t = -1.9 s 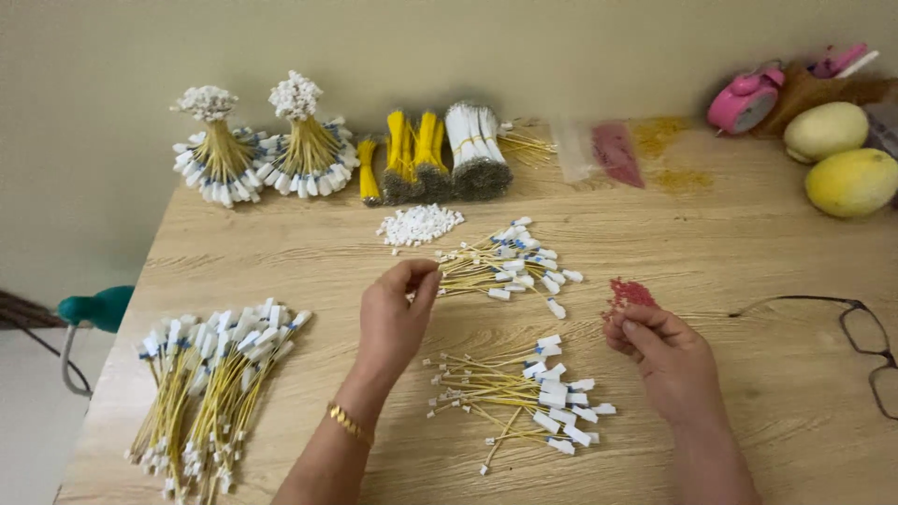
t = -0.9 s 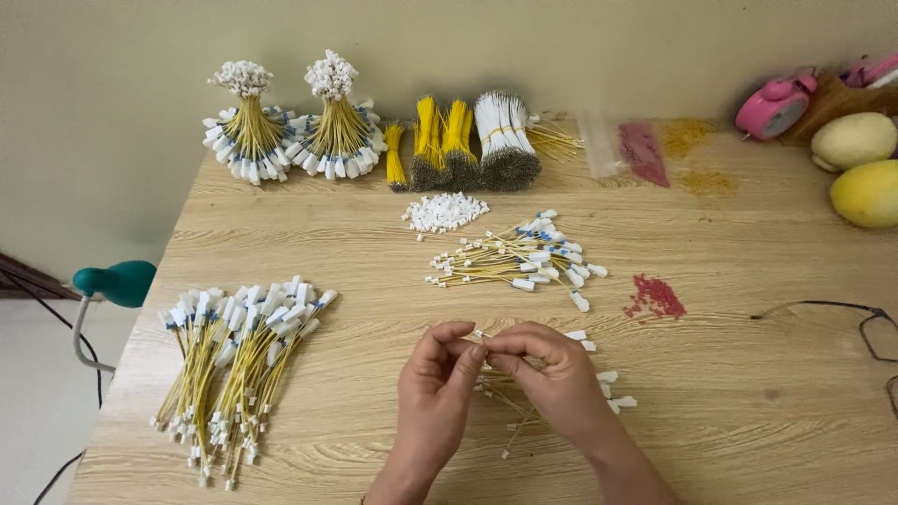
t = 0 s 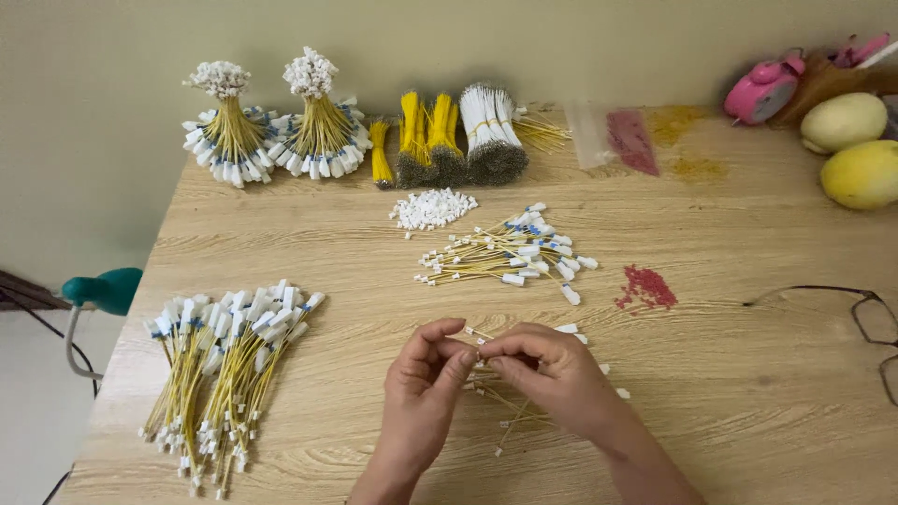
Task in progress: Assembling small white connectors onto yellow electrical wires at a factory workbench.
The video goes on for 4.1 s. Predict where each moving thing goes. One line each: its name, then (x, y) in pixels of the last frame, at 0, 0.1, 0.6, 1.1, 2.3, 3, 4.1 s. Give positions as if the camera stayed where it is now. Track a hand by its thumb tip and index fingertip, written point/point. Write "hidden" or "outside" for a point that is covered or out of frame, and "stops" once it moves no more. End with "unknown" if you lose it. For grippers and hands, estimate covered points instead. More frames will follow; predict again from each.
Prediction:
yellow wire with white connectors: (478, 358) (480, 354) (516, 343) (516, 343) (516, 343) hidden hidden
yellow wire with white connectors: hidden hidden hidden hidden (508, 252) (470, 335) (476, 349)
left hand: (469, 356)/(463, 326) (473, 359)/(470, 330) (472, 358)/(471, 341) (430, 287)/(428, 273) (471, 250)/(469, 239) (446, 335)/(451, 331) (462, 351)/(462, 328)
right hand: (494, 367)/(484, 357) (497, 367)/(486, 359) (567, 330)/(563, 321) (631, 313)/(638, 311) (632, 312)/(624, 301) (477, 341)/(473, 329) (477, 359)/(473, 350)

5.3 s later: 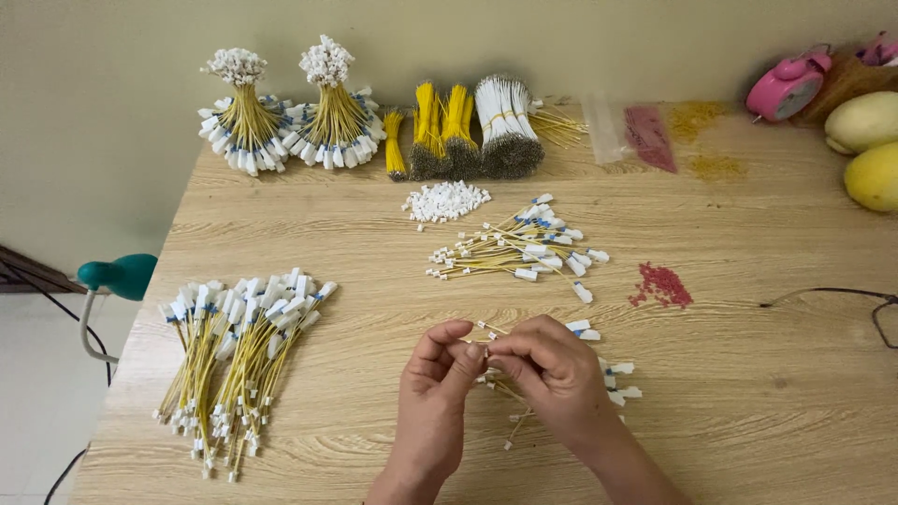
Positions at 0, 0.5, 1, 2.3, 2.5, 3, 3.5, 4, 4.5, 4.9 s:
yellow wire with white connectors: (487, 349) (488, 354) (501, 355) (526, 345) (526, 345) hidden hidden hidden hidden hidden
yellow wire with white connectors: hidden hidden hidden hidden (507, 248) (502, 262) (470, 336) (482, 348) stops
left hand: (474, 350)/(470, 329) (474, 350)/(467, 325) (484, 353)/(483, 332) (489, 243)/(486, 242) (489, 247)/(482, 245) (461, 263)/(461, 254) (451, 332)/(447, 312) (467, 352)/(458, 317) stops
right hand: (495, 361)/(493, 348) (504, 363)/(496, 352) (511, 357)/(508, 349) (635, 288)/(633, 281) (638, 286)/(627, 281) (601, 304)/(595, 293) (487, 338)/(485, 328) (478, 355)/(477, 342) (483, 357)/(480, 345) (484, 359)/(481, 349)

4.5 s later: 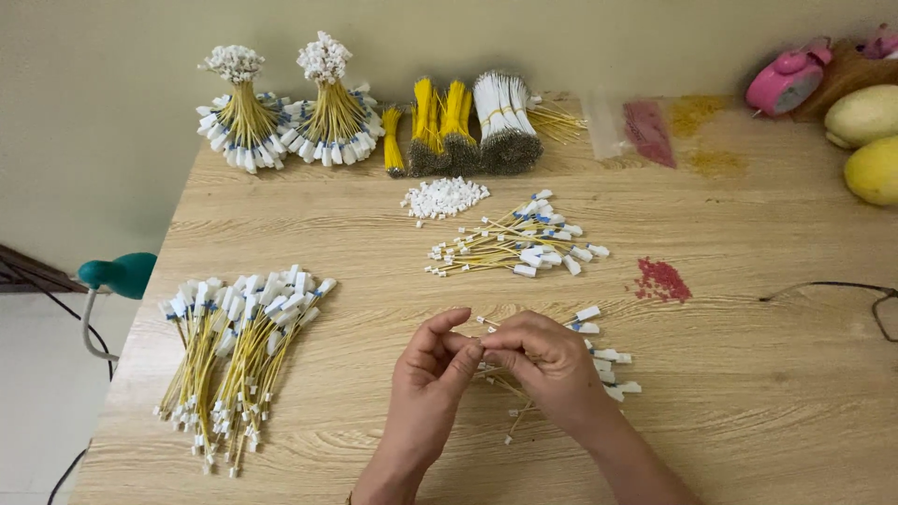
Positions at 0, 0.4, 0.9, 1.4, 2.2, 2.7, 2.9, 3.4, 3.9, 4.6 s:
yellow wire with white connectors: (487, 348) (490, 347) (492, 349) (493, 348) (517, 339) (538, 333) (538, 333) (538, 333) (538, 333) hidden
yellow wire with white connectors: hidden hidden hidden hidden hidden hidden hidden (513, 230) (524, 234) (472, 324)
left hand: (476, 350)/(469, 316) (475, 345)/(471, 310) (482, 352)/(476, 318) (484, 356)/(479, 322) (485, 356)/(486, 330) (450, 308)/(447, 292) (460, 268)/(456, 258) (481, 224)/(485, 214) (486, 225)/(489, 221) (461, 326)/(469, 316)
right hand: (491, 354)/(488, 342) (493, 355)/(490, 346) (499, 356)/(498, 342) (502, 362)/(497, 346) (536, 336)/(530, 325) (632, 291)/(643, 289) (632, 282)/(641, 280) (640, 290)/(640, 277) (631, 300)/(627, 288) (479, 326)/(473, 314)

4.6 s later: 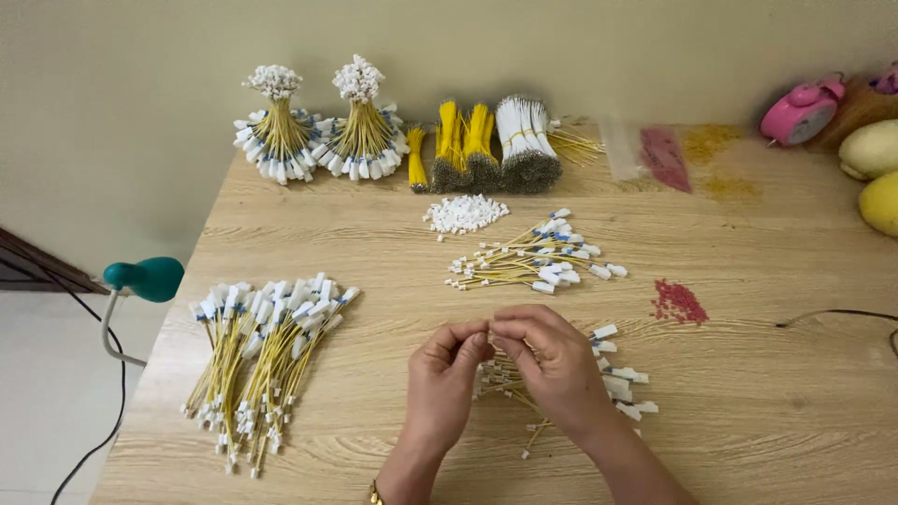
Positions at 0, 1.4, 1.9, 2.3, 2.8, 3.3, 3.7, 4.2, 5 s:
yellow wire with white connectors: (494, 337) (498, 353) (497, 353) (513, 355) (561, 353) (561, 353) (561, 353) hidden hidden
yellow wire with white connectors: hidden hidden hidden hidden hidden hidden (538, 258) (535, 283) (494, 359)
left hand: (481, 338)/(489, 329) (486, 347)/(481, 324) (484, 346)/(481, 323) (490, 353)/(490, 329) (471, 348)/(466, 335) (515, 261)/(511, 251) (515, 253)/(512, 251) (501, 281)/(500, 278) (476, 357)/(468, 332)
right hand: (501, 339)/(495, 327) (503, 355)/(498, 342) (503, 356)/(498, 344) (510, 362)/(503, 350) (634, 314)/(638, 306) (647, 321)/(652, 316) (653, 314)/(658, 311) (622, 331)/(616, 321) (506, 365)/(503, 353)

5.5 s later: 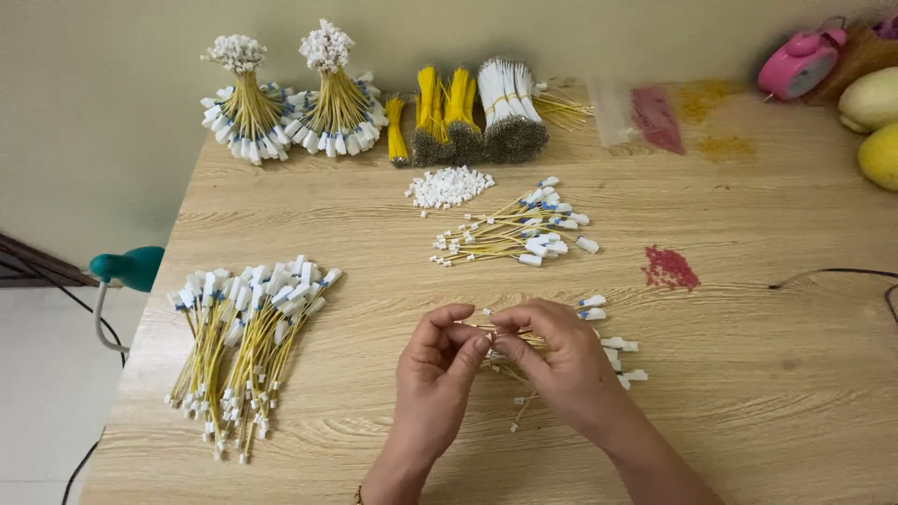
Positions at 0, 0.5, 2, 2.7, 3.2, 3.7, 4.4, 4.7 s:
yellow wire with white connectors: (505, 337) (504, 341) (504, 348) (506, 349) (517, 352) (552, 327) hidden hidden
left hand: (482, 342)/(473, 314) (486, 345)/(475, 313) (486, 350)/(478, 319) (491, 353)/(483, 315) (494, 356)/(494, 325) (463, 311)/(457, 298) (492, 224)/(489, 218) (495, 225)/(485, 223)
right hand: (496, 344)/(498, 331) (502, 348)/(502, 338) (506, 355)/(509, 345) (516, 359)/(507, 350) (514, 355)/(504, 346) (658, 273)/(662, 265) (649, 263)/(654, 260) (638, 267)/(635, 256)

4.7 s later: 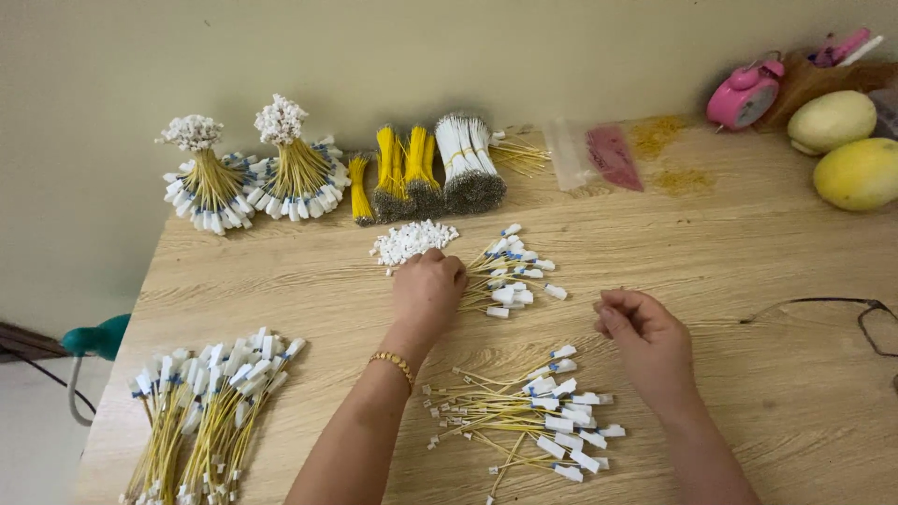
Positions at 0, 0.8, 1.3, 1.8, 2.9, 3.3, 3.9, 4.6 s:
yellow wire with white connectors: (498, 281) (461, 373) (462, 391) (462, 398) (512, 373) (512, 373) (512, 373) hidden
yellow wire with white connectors: hidden hidden hidden hidden hidden hidden (473, 274) (478, 355)
left hand: (464, 276)/(455, 274) (439, 379)/(446, 366) (448, 401)/(442, 372) (451, 404)/(446, 373) (429, 347)/(424, 325) (439, 280)/(434, 264) (441, 273)/(430, 273) (434, 353)/(432, 332)
right hand: (608, 312)/(604, 300) (461, 386)/(456, 371) (460, 408)/(457, 392) (466, 413)/(464, 401) (629, 332)/(644, 328) (631, 328)/(644, 327) (645, 322)/(637, 313) (528, 364)/(519, 354)

